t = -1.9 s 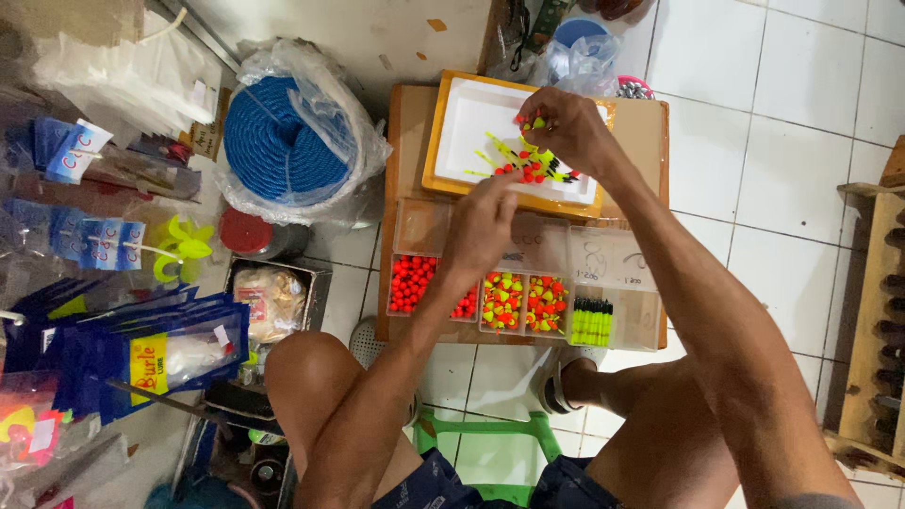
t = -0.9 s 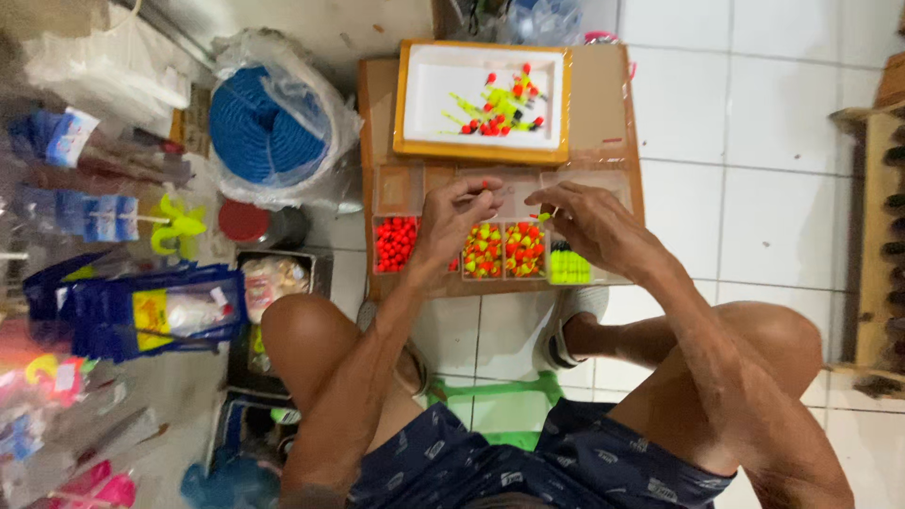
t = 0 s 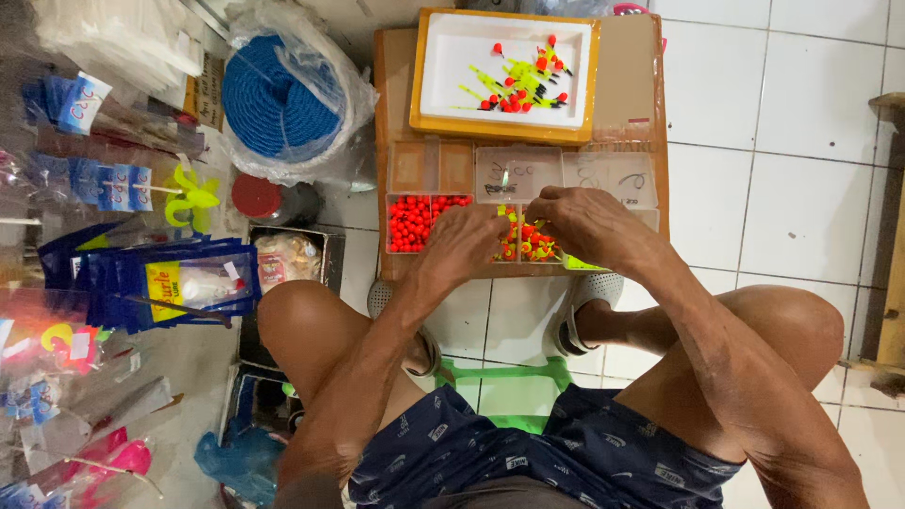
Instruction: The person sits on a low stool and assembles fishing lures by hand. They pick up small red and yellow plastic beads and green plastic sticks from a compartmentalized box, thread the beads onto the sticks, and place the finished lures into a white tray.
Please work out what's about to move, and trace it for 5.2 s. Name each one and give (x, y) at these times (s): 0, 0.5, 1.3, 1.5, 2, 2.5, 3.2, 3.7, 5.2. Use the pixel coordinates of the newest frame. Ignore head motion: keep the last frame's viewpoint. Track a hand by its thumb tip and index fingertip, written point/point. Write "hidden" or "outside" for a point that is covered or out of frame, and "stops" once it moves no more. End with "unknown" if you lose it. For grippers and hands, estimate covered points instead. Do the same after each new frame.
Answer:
red bead: (498, 48) (498, 48) (498, 48) (498, 48) (491, 85) (484, 126) (433, 189) hidden hidden
left hand: (497, 242)/(503, 231) (495, 264)/(498, 238) (476, 203)/(479, 202) (476, 202)/(479, 203) (463, 204)/(474, 201) (469, 167)/(475, 135) (438, 185)/(435, 182) (414, 219)/(415, 214) (430, 153)/(442, 141)
right hand: (546, 228)/(533, 224) (543, 229)/(529, 223) (531, 176)/(525, 170) (537, 127)/(533, 117) (512, 66)/(493, 58) (488, 134)/(483, 121) (526, 128)/(529, 121) (493, 101)/(485, 95) (485, 96)/(479, 78)

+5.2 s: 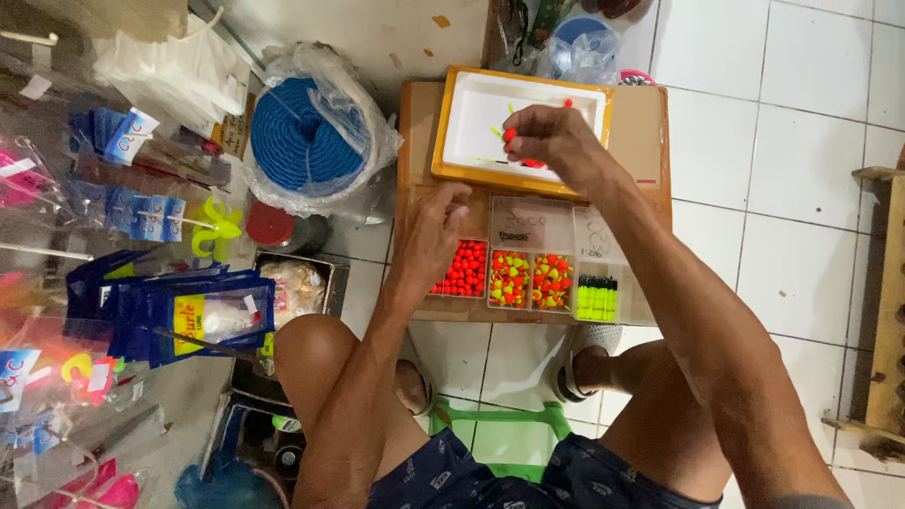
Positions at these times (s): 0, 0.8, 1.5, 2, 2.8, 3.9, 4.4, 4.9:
red bead: (511, 134) (507, 190) (516, 192) (509, 200) hidden hidden hidden hidden
red bead: (508, 147) (495, 196) (499, 202) (500, 204) hidden hidden hidden hidden
left hand: (459, 199)/(469, 188) (493, 200)/(491, 191) (492, 201)/(502, 192) (494, 203)/(502, 194) (480, 224)/(488, 215) (452, 254)/(469, 256) (468, 244)/(464, 245) (462, 245)/(460, 246)
right hand: (511, 148)/(505, 131) (511, 194)/(505, 182) (515, 204)/(516, 183) (516, 209)/(513, 197) (513, 212)/(512, 200) (587, 134)/(583, 130) (536, 132)/(525, 119) (534, 130)/(527, 123)

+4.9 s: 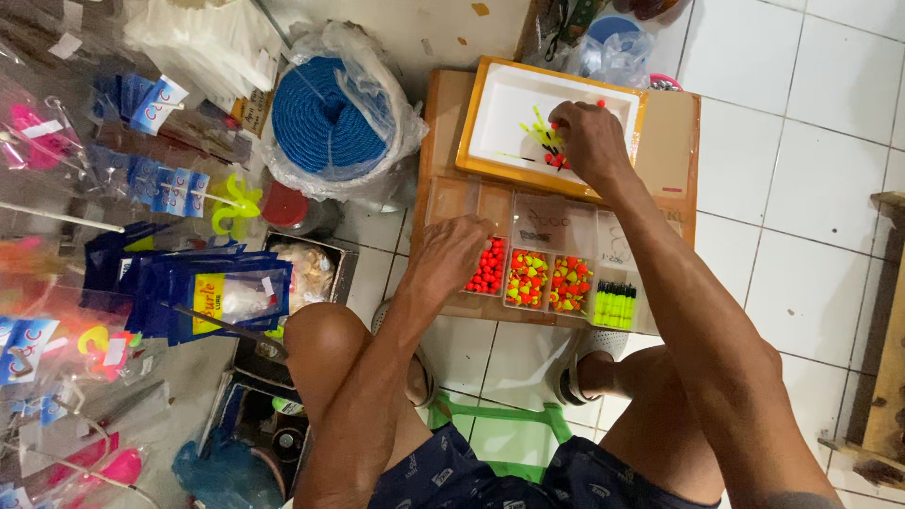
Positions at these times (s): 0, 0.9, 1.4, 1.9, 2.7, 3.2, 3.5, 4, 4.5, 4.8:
red bead: hidden (527, 155) (520, 186) hidden hidden hidden hidden hidden hidden hidden
green stick with black tip: hidden (514, 180) (482, 168) (464, 157) (469, 163) (494, 175) (516, 184) (545, 207) (571, 237) (582, 252)
green stick with black tip: hidden (517, 180) (485, 168) (467, 157) (472, 163) (496, 176) (519, 184) (547, 207) (573, 238) (585, 253)
green stick with black tip: hidden hidden hidden hidden hidden (566, 182) (600, 220) (632, 259) (629, 292) hidden
left hand: (482, 242)/(479, 242) (525, 196)/(524, 168) (490, 186)/(491, 141) (474, 174)/(469, 131) (476, 178)/(478, 139) (498, 194)/(505, 156) (519, 202)/(530, 167) (546, 223)/(555, 187) (564, 249)/(581, 221) (579, 264)/(593, 235)
right hand: (562, 129)/(555, 121) (523, 165)/(521, 149) (522, 192)/(511, 178) (491, 263)/(475, 259) (539, 161)/(532, 154) (566, 151)/(560, 154) (601, 201)/(596, 179) (632, 243)/(633, 225) (631, 286)/(629, 277) (626, 296)/(622, 291)

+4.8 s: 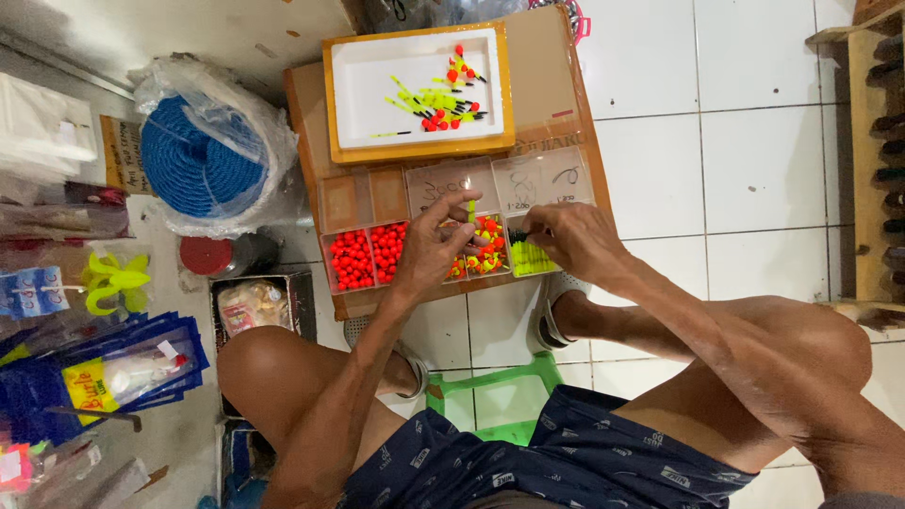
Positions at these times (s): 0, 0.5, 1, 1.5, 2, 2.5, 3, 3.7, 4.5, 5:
green stick with black tip: (470, 212) (490, 222) (484, 225) (488, 225) (442, 194) (442, 193) (410, 175) (496, 220) hidden hidden
green stick with black tip: (472, 212) (494, 222) (489, 226) (497, 226) (531, 200) hidden hidden hidden hidden hidden
left hand: (470, 225)/(475, 192) (488, 237)/(483, 193) (489, 224)/(484, 200) (489, 229)/(482, 192) (437, 192)/(434, 162) (438, 192)/(434, 155) (406, 181)/(391, 144) (492, 229)/(484, 187) (470, 210)/(471, 183) (459, 207)/(460, 179)
right hand: (537, 239)/(531, 235) (508, 223)/(502, 209) (500, 237)/(495, 229) (507, 243)/(495, 223) (538, 217)/(526, 187) (538, 237)/(532, 234) (531, 236)/(519, 223) (504, 216)/(499, 197) (530, 230)/(526, 219) (536, 236)/(531, 231)

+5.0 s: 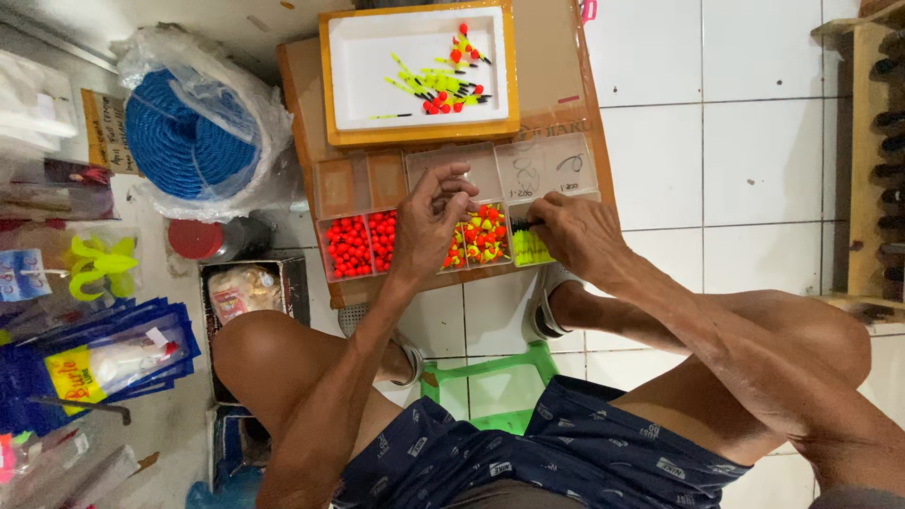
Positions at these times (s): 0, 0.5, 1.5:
left hand: (463, 195)/(464, 166) (457, 192)/(461, 164) (487, 226)/(497, 199)
right hand: (539, 226)/(535, 221) (550, 217)/(539, 221) (564, 248)/(549, 260)

